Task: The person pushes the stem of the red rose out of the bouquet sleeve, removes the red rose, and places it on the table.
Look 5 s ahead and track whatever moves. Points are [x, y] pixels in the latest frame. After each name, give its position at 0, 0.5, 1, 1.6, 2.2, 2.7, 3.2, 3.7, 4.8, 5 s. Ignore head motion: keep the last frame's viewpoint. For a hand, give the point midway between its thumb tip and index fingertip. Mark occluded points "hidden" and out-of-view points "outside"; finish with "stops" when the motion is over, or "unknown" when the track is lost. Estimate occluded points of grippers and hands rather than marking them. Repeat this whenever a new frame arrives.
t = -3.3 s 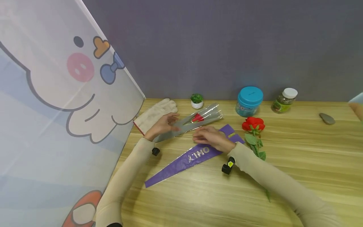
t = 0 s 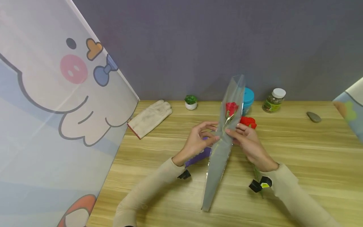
red rose with bare stem: [223, 134] [229, 132] [242, 121] [249, 113] [248, 113] [246, 116] [243, 115] [240, 111] [235, 111] [235, 111]
gray translucent bouquet sleeve: [221, 143] [228, 139] [241, 123] [249, 113] [249, 113] [247, 116] [244, 115] [240, 114] [234, 118] [235, 118]
left hand: [220, 132] [224, 141] [231, 159] [231, 161] [231, 162] [231, 167] [232, 164] [232, 161] stops
right hand: [229, 128] [236, 125] [251, 111] [260, 100] [259, 103] [254, 109] [246, 116] [241, 122] [235, 129] [235, 129]

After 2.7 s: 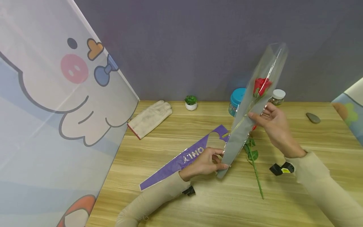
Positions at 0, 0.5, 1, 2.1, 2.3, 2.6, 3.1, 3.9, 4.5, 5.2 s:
red rose with bare stem: [247, 117] [243, 115] [241, 112] [235, 111] [236, 111] [234, 113] [243, 103] [249, 100] stops
gray translucent bouquet sleeve: [247, 116] [244, 115] [240, 115] [234, 119] [235, 119] [233, 119] [241, 116] stops
left hand: [231, 167] [232, 165] [232, 161] [232, 158] [232, 161] [232, 163] [231, 170] [229, 172] [233, 146] [233, 147]
right hand: [255, 109] [246, 117] [241, 122] [235, 129] [236, 129] [236, 127] [245, 117] [254, 106] stops

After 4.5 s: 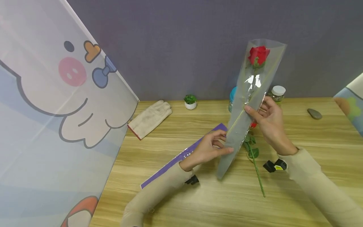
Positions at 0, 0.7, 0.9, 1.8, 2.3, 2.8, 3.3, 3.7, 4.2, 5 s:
red rose with bare stem: [249, 96] [248, 98] [248, 99] [246, 98] [241, 95] [240, 94] [240, 94] [241, 95] [250, 88] [256, 84]
gray translucent bouquet sleeve: [243, 112] [242, 113] [241, 115] [240, 114] [238, 115] [237, 116] [237, 117] [238, 117] [242, 113] [245, 114]
left hand: [233, 145] [233, 146] [233, 147] [231, 145] [231, 144] [231, 144] [231, 144] [231, 147] [232, 151] [231, 153]
right hand: [253, 103] [251, 102] [251, 101] [246, 110] [239, 117] [238, 123] [239, 125] [238, 124] [246, 116] [251, 110]

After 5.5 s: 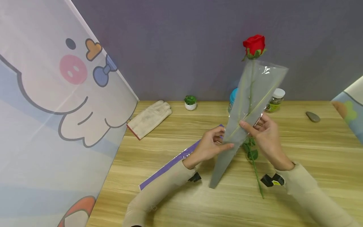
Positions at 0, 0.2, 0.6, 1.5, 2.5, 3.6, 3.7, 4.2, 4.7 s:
red rose with bare stem: [251, 91] [250, 94] [249, 99] [250, 105] [254, 103] [250, 100] [250, 101] [256, 99] [261, 95]
gray translucent bouquet sleeve: [240, 120] [239, 122] [238, 127] [238, 133] [240, 133] [238, 135] [238, 136] [239, 135] [240, 133]
left hand: [235, 142] [235, 143] [235, 146] [235, 151] [238, 153] [234, 151] [235, 151] [236, 153] [234, 154]
right hand: [247, 118] [246, 119] [246, 121] [253, 113] [255, 113] [247, 120] [247, 121] [252, 119] [256, 116]

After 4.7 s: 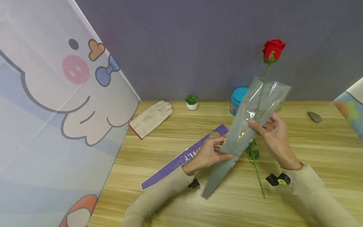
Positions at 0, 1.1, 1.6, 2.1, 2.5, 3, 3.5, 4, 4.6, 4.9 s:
red rose with bare stem: [261, 95] [254, 104] [252, 106] [257, 110] [260, 116] [261, 114] [270, 108] [306, 94] [315, 105] [320, 110]
gray translucent bouquet sleeve: [241, 133] [235, 140] [233, 140] [233, 143] [234, 146] [232, 145] [225, 144] [218, 142] [203, 147] [198, 147]
left hand: [235, 153] [235, 148] [233, 148] [231, 152] [233, 156] [228, 150] [220, 147] [211, 143] [199, 145] [196, 146]
right hand: [256, 116] [250, 122] [252, 122] [273, 102] [276, 94] [277, 95] [292, 89] [339, 77] unknown

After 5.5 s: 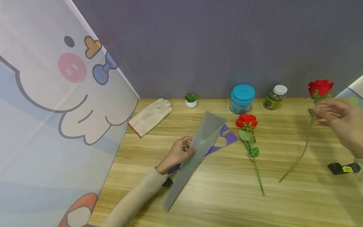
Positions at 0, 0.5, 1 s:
red rose with bare stem: [309, 132] [295, 153] [288, 157]
gray translucent bouquet sleeve: [197, 151] [198, 153] [201, 159]
right hand: [324, 106] [298, 127] [287, 131]

